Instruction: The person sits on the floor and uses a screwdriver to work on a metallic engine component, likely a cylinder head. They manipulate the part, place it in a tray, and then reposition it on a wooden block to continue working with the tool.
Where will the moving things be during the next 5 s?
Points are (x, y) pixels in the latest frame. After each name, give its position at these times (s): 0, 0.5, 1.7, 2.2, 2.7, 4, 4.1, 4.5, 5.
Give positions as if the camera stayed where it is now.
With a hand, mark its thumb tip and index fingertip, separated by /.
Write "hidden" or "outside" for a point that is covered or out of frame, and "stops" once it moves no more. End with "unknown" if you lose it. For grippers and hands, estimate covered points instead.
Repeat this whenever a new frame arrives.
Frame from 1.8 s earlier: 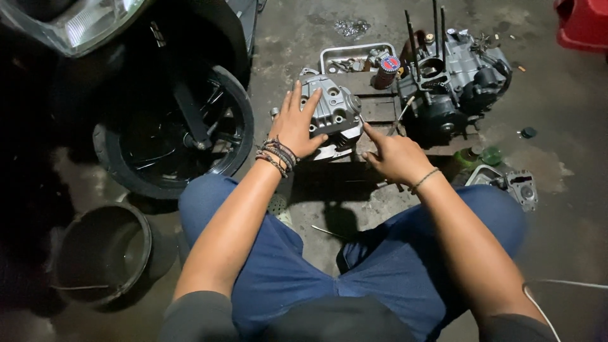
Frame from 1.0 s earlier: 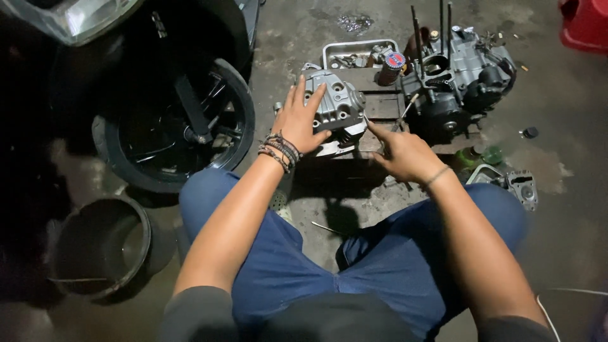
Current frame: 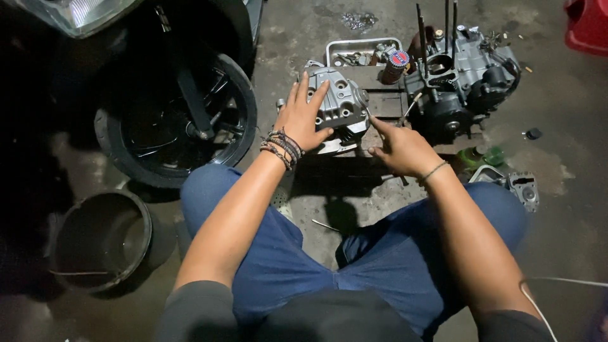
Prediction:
thin metal screwdriver: (371, 120) (367, 140) (365, 143) (376, 144) (372, 126) (368, 130) (368, 127) (371, 127) (368, 131)
right hand: (373, 152)/(372, 119) (368, 167)/(367, 139) (368, 170)/(363, 134) (384, 156)/(369, 134) (383, 141)/(375, 126) (378, 142)/(364, 126) stops

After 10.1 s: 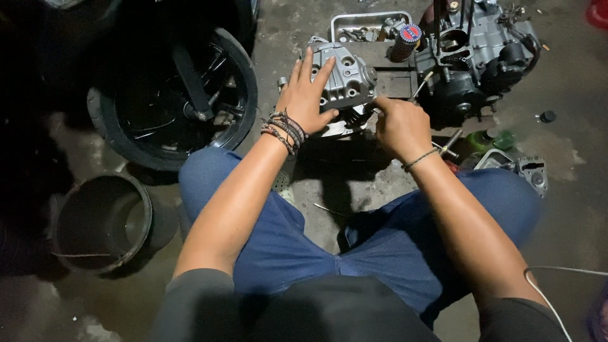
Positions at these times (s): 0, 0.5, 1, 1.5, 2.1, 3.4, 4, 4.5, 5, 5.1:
right hand: (386, 121)/(374, 104) (386, 120)/(374, 107) (385, 121)/(373, 109) (384, 121)/(370, 105) (383, 122)/(370, 106) (385, 126)/(373, 108) (383, 124)/(375, 115) stops

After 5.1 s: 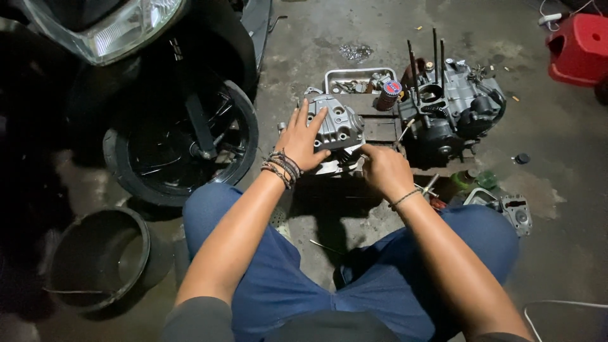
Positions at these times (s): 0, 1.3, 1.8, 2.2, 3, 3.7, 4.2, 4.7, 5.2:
thin metal screwdriver: (364, 156) (372, 159) (364, 158) (351, 160) (370, 155) (364, 156) stops
left hand: (327, 153)/(324, 107) (331, 147)/(312, 98) (340, 129)/(309, 97) (317, 123)/(297, 108) stops
right hand: (372, 163)/(363, 153) (381, 169)/(370, 159) (376, 167)/(363, 156) (359, 170)/(349, 156) (383, 166)/(372, 151) (371, 166)/(365, 154) (370, 168)/(365, 156) (372, 168)/(363, 153) (369, 171)/(360, 158)

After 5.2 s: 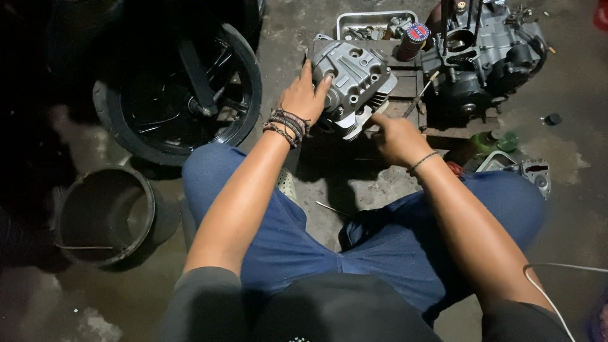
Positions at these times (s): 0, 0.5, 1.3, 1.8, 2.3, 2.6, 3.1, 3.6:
right hand: (382, 138)/(373, 124) (386, 143)/(372, 121) (378, 140)/(371, 124) (381, 140)/(373, 123) (377, 135)/(370, 119) (375, 134)/(368, 119) (381, 134)/(373, 122) (390, 130)/(385, 117)

